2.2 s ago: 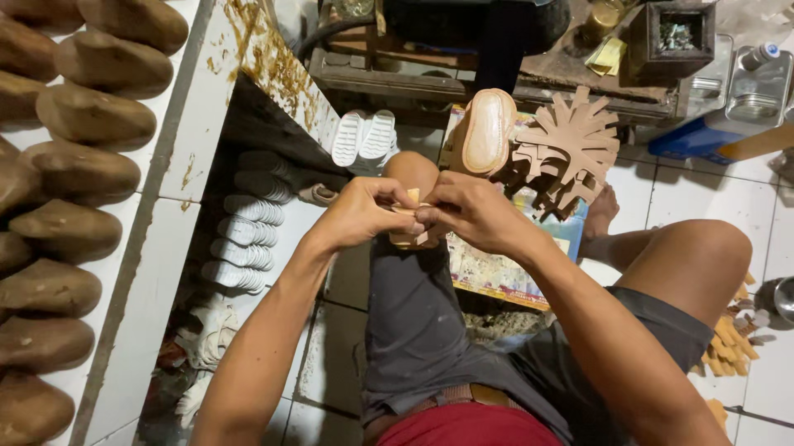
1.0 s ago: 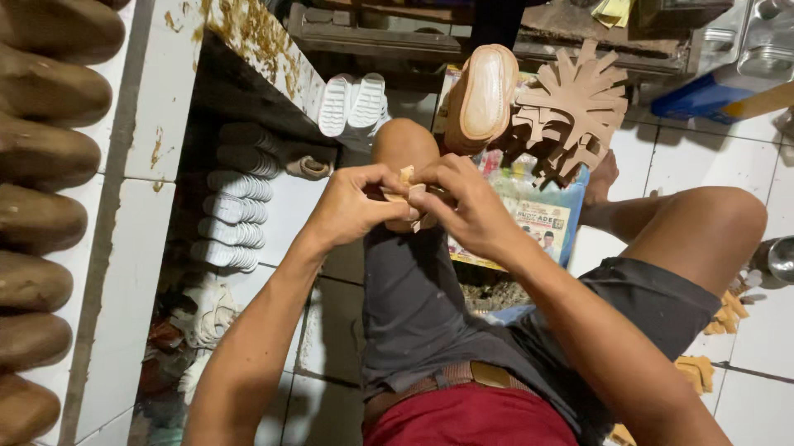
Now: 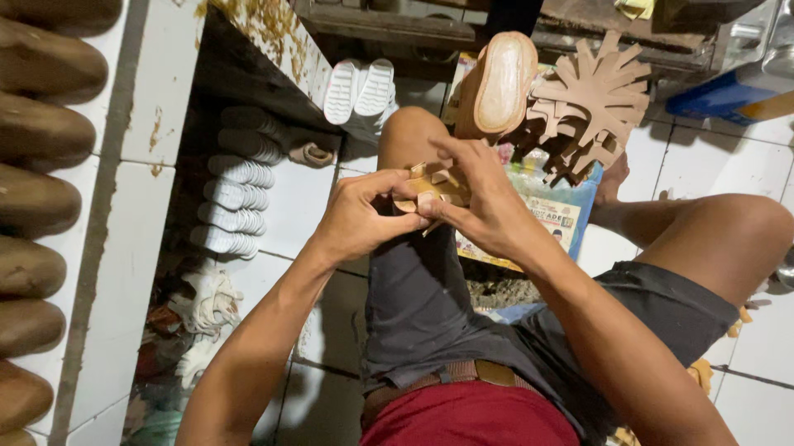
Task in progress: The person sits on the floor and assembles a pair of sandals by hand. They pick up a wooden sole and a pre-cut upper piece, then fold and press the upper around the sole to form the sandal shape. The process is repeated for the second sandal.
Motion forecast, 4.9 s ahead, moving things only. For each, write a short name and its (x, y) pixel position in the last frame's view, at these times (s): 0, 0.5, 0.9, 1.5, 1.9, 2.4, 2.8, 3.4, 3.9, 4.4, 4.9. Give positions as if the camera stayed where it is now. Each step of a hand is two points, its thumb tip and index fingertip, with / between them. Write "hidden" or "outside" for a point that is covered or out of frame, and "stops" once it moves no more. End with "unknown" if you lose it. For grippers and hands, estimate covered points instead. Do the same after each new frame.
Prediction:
tan strapped sandal on a wooden last: (428, 192) (431, 224) (439, 229) (478, 212) (469, 186) (492, 213) (479, 230) (437, 209) (431, 211) (429, 223) (428, 225)
left hand: (422, 221)/(412, 200) (415, 246)/(417, 223) (422, 246)/(409, 233) (436, 234)/(439, 232) (428, 231)/(481, 217) (445, 237)/(498, 230) (443, 244)/(485, 241) (427, 237)/(411, 227) (420, 235)/(402, 224) (417, 244)/(409, 230) (417, 245)/(407, 233)
right hand: (424, 211)/(435, 145) (425, 247)/(438, 205) (435, 211)/(431, 192) (482, 185)/(467, 161) (450, 147)/(442, 162) (482, 163)/(475, 178) (480, 193)/(501, 187) (453, 209)/(444, 168) (428, 192)/(425, 181) (450, 220)/(428, 204) (442, 227)/(431, 209)

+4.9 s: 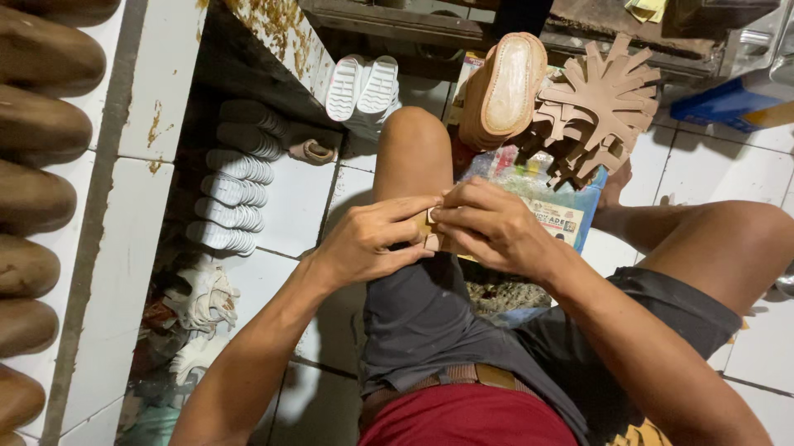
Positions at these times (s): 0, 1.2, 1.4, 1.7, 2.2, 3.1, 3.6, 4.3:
tan strapped sandal on a wooden last: (434, 230) (534, 168) (542, 177) (531, 187) (519, 215) (513, 279) (510, 279) (500, 262)
left hand: (422, 251)/(413, 239) (522, 246)/(490, 176) (519, 225)/(511, 142) (524, 236)/(512, 163) (527, 228)/(533, 183) (505, 253)/(520, 239) (519, 278)/(517, 272) (463, 226)/(529, 216)
right hand: (448, 233)/(437, 215) (553, 211)/(535, 158) (563, 225)/(546, 164) (535, 232)/(534, 188) (554, 225)/(539, 190) (542, 264)/(527, 235) (529, 285)/(525, 260) (537, 317)/(556, 296)

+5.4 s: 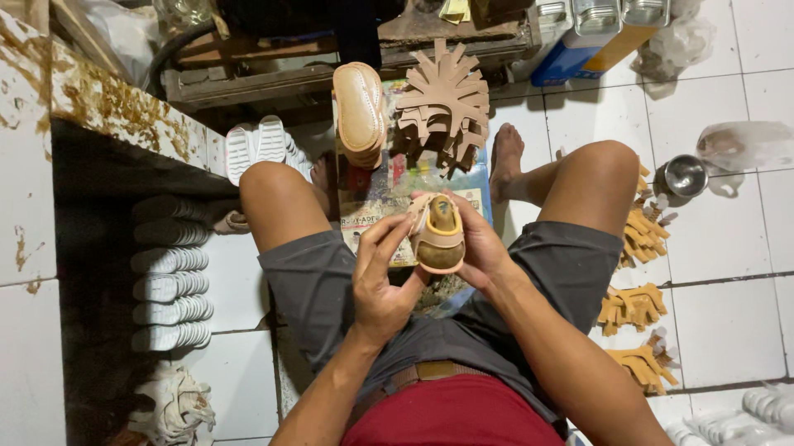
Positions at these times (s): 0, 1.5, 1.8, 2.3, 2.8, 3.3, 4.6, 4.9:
tan strapped sandal on a wooden last: (438, 233) (236, 247) (229, 259) (220, 243) stops
light brown wooden shoe last: hidden hidden hidden hidden hidden hidden (384, 268) (414, 253)
darker brown wooden shoe last: hidden hidden hidden hidden hidden hidden outside (87, 291)
left hand: (431, 265)/(409, 224) (217, 252)/(229, 236) (206, 238)/(209, 251) (209, 217)/(190, 247) (214, 217)/(203, 248) (165, 276)/(151, 236) outside (174, 254)/(154, 235)
right hand: (451, 193)/(414, 197) (325, 231)/(312, 207) (351, 190)/(337, 172) (468, 178)/(461, 170) (452, 179)/(447, 171) (402, 189)/(405, 187) (363, 229)/(348, 234) (402, 225)/(406, 202)

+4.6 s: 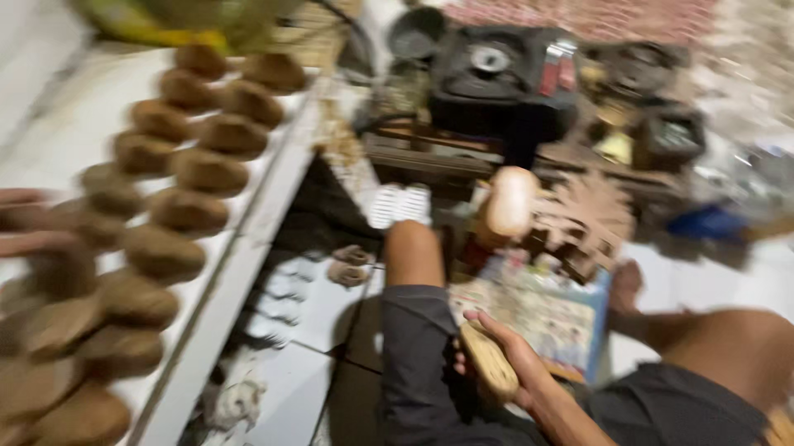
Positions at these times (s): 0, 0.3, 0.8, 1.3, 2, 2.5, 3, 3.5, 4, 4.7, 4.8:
light brown wooden shoe last: (490, 359) (521, 358) (568, 305) (561, 299) (561, 302) (562, 287) (598, 314) (572, 310) (605, 399) (557, 318) (567, 317)
darker brown wooden shoe last: (56, 263) (293, 279) (528, 294) (540, 297) stops
tan oval insole: (510, 202) (510, 202) (510, 202) (517, 206) (510, 239) (547, 254) (589, 270) (565, 267) (608, 351) (571, 327) (581, 324)
left hand: (132, 283)/(135, 237) (345, 275)/(334, 256) (540, 307)/(534, 306) (514, 193)/(507, 177) (488, 239)/(499, 232) (579, 327)/(536, 270) (634, 370)/(576, 262) (599, 350)/(558, 266) (608, 434)/(602, 341) (561, 333)/(543, 281) (576, 337)/(555, 281)
right hand: (485, 316)/(464, 314) (521, 327)/(524, 306) (552, 303)/(597, 273) (536, 318)/(578, 279) (564, 307)/(561, 309) (574, 330)/(593, 297) (592, 362)/(632, 329) (588, 385)/(616, 326) (649, 377)/(595, 350) (573, 272)/(575, 252) (580, 242)/(590, 217)

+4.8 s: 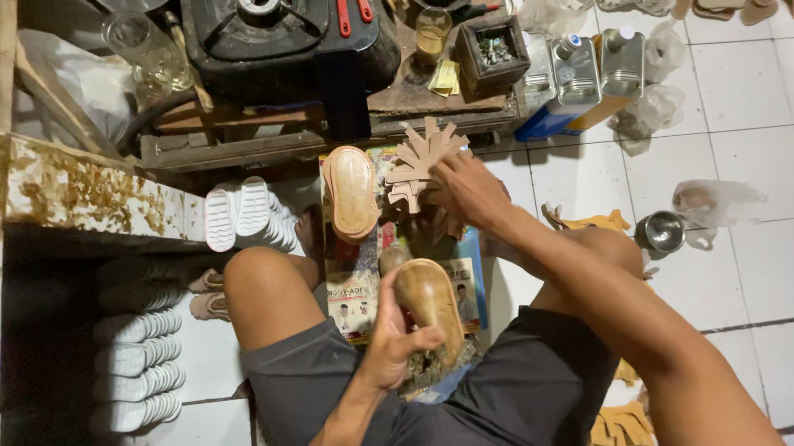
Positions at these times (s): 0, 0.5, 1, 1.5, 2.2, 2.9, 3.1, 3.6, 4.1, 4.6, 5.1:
light brown wooden shoe last: (428, 307) (465, 249) (458, 191) (455, 198) (460, 237) (446, 228) (443, 233) (439, 209) (445, 264) (480, 317) (433, 305)
tan oval insole: (445, 304) (472, 249) hidden hidden hidden hidden hidden hidden hidden (460, 249) hidden
fan-shaped pre-cut sandal upper: (429, 156) (436, 149) (441, 139) (529, 81) (435, 157) (432, 159) (427, 163) (587, 121) (480, 266) (539, 321) (508, 307)
left hand: (439, 337)/(410, 264) (480, 275)/(445, 216) (476, 207)/(448, 157) (476, 215)/(452, 163) (471, 279)/(461, 212) (455, 256)/(446, 192) (457, 258)/(443, 191) (452, 225)/(424, 172) (477, 321)/(414, 218) (524, 397)/(452, 274) (456, 342)/(402, 254)
right hand: (428, 200)/(430, 170) (428, 159)/(426, 152) (452, 142)/(445, 141) (561, 86)/(555, 79) (438, 170)/(438, 165) (436, 156)/(441, 162) (435, 164)/(438, 168) (605, 138)/(602, 127) (495, 294)/(484, 276) (479, 353)/(520, 323) (499, 335)/(504, 303)

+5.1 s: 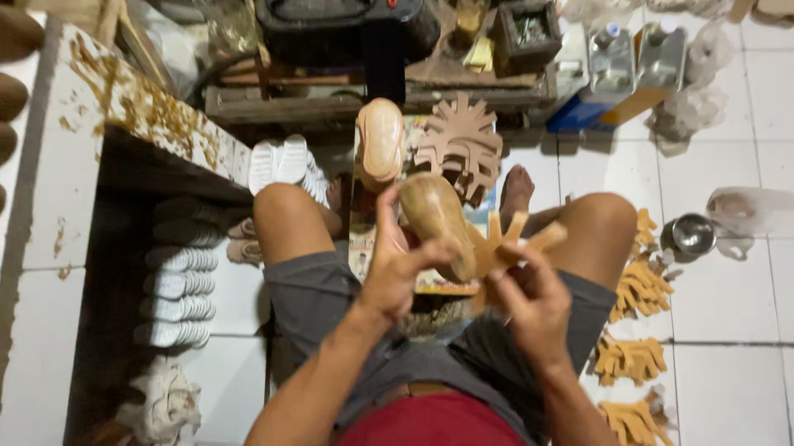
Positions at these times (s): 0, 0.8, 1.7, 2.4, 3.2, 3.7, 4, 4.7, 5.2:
light brown wooden shoe last: (437, 223) (447, 333) (428, 412) (420, 436) (424, 444) (424, 440) (426, 440) outside outside
fan-shaped pre-cut sandal upper: (509, 251) (449, 298) (427, 386) (420, 405) (422, 401) (425, 400) (426, 394) (424, 399) (426, 406)
left hand: (452, 249)/(416, 182) (454, 366)/(445, 267) outside/(449, 380) outside/(421, 365) (411, 422)/(412, 380) (403, 425)/(413, 377) (418, 412)/(418, 373) (417, 427)/(417, 380) (419, 426)/(420, 382)
right hand: (497, 273)/(505, 245) (462, 310)/(468, 245) (439, 395)/(431, 367) (431, 416)/(424, 388) (431, 415)/(423, 382) (432, 418)/(423, 388) (434, 411)/(427, 382) (433, 415)/(421, 384) (439, 422)/(426, 389)

